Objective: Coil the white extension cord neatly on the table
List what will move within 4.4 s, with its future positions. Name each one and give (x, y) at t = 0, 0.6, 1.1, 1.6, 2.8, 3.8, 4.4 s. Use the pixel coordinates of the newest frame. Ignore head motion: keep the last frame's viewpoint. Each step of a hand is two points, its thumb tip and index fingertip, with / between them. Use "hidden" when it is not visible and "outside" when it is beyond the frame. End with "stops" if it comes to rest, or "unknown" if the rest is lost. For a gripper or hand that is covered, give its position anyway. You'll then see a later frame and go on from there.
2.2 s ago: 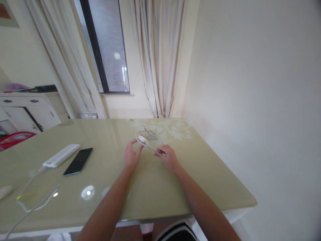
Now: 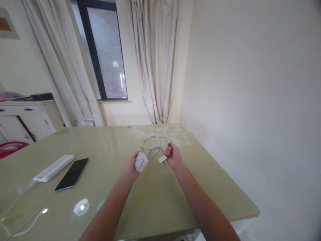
white extension cord: (151, 151) (144, 155) (148, 155) (154, 157) (152, 159) (150, 159) (146, 158)
left hand: (141, 152)/(142, 154) (133, 152)/(135, 151) (138, 152)/(141, 153) (144, 154)/(146, 156) (143, 154)/(145, 154) (144, 153)/(144, 155) (135, 151)/(136, 153)
right hand: (170, 138)/(170, 145) (159, 152)/(160, 152) (161, 151)/(164, 150) (165, 148)/(169, 148) (152, 159)/(162, 151) (157, 153)/(156, 161) (162, 148)/(160, 154)

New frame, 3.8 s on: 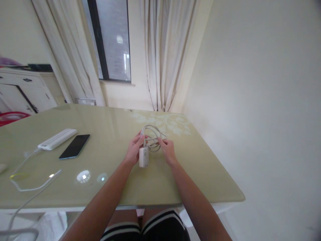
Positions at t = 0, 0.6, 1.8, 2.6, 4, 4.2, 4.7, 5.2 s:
white extension cord: (150, 142) (146, 140) (119, 132) (112, 134) (112, 134) (111, 134) (131, 136) (138, 140)
left hand: (146, 135)/(145, 138) (136, 133)/(137, 135) (113, 131)/(111, 129) (160, 150)/(163, 144) (128, 141)/(128, 135) (129, 140)/(129, 135) (146, 141)/(145, 138) (109, 132)/(119, 136)
right hand: (158, 137)/(155, 144) (163, 133)/(160, 139) (156, 137)/(153, 139) (150, 149)/(147, 149) (151, 146)/(149, 142) (151, 146)/(149, 142) (157, 141)/(155, 134) (145, 150)/(150, 134)

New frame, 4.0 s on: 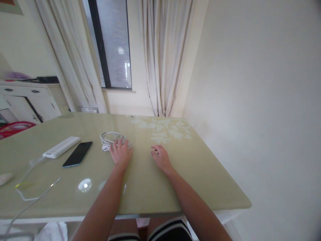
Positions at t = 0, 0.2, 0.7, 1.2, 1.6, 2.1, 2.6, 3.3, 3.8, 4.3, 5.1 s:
white extension cord: (112, 141) (113, 141) (132, 142) (139, 146) (139, 146) (149, 148) (147, 147) (147, 146) (147, 147) (147, 147) (150, 152)
left hand: (129, 147)/(129, 142) (130, 146)/(130, 141) (146, 146)/(146, 144) (111, 139)/(121, 143) (112, 136)/(124, 139) (144, 146)/(146, 142) (137, 139)/(144, 140) (131, 136)/(140, 137) (126, 135)/(136, 136) (132, 138)/(138, 135) (148, 146)/(143, 137)
right hand: (152, 152)/(150, 147) (152, 152)/(150, 147) (158, 147)/(155, 139) (146, 156)/(150, 140) (147, 151)/(152, 141) (156, 147)/(154, 143) (153, 147)/(153, 144) (153, 147)/(150, 144) (149, 152)/(144, 147) (145, 155)/(141, 151) (153, 143)/(150, 142)

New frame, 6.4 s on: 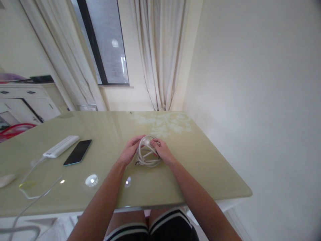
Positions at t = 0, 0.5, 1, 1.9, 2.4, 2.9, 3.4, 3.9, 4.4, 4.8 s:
white extension cord: (148, 151) (149, 155) (157, 147) (154, 142) (152, 139) (153, 140) (148, 140) (149, 146) (144, 139) (141, 139)
left hand: (143, 141)/(145, 137) (143, 140)/(143, 143) (134, 141)/(135, 140) (156, 150)/(158, 149) (151, 141)/(147, 138) (152, 143)/(146, 134) (144, 139)/(138, 133) (137, 137)/(137, 139) (130, 136)/(127, 141) (131, 138)/(129, 140)
right hand: (150, 140)/(150, 142) (152, 139)/(149, 145) (172, 129)/(165, 139) (172, 132)/(164, 139) (162, 134)/(163, 135) (160, 136)/(162, 134) (148, 146)/(150, 139) (193, 129)/(184, 133) (184, 131)/(178, 134) (165, 138)/(163, 136)

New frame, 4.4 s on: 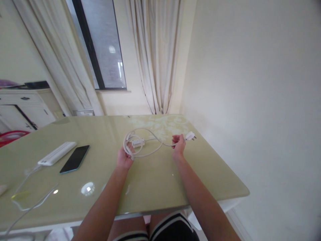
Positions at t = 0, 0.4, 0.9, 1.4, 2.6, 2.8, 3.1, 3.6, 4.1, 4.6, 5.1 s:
white extension cord: (143, 143) (140, 142) (140, 151) (149, 160) (148, 158) (137, 151) (141, 153) (149, 154) (151, 145) (154, 146) (151, 150)
left hand: (129, 141)/(127, 146) (130, 142)/(128, 144) (131, 141)/(130, 145) (136, 141)/(140, 144) unknown
right hand: (183, 134)/(176, 136) (164, 141)/(162, 139) (149, 146)/(143, 150) (148, 146)/(151, 155) (150, 147)/(148, 152) (155, 152)/(156, 154) (176, 134)/(173, 134) (156, 138)/(155, 144) (192, 130)/(191, 137) (185, 131)/(186, 133) (176, 131)/(175, 134)

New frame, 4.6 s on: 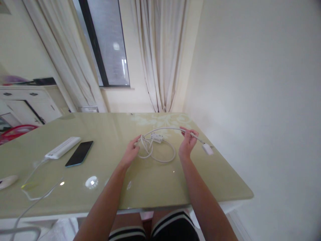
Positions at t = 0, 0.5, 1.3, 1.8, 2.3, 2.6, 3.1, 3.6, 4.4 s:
white extension cord: (155, 144) (153, 148) (148, 157) (146, 156) (147, 157) (146, 156) (147, 157) (154, 150) (146, 155)
left hand: (138, 149)/(140, 137) (141, 150)/(143, 139) (146, 149)/(147, 147) (143, 150)/(145, 145) (145, 145)/(141, 150) (142, 142)/(139, 140) (148, 148)/(146, 138) (129, 137)/(122, 132) (142, 139)/(141, 142)
right hand: (188, 130)/(189, 132) (178, 130)/(178, 133) (152, 145)/(154, 142) (164, 135)/(163, 138) (161, 136)/(161, 135) (155, 140)/(160, 136) (148, 147)/(149, 149) (170, 133)/(170, 135) (153, 144)/(154, 146)

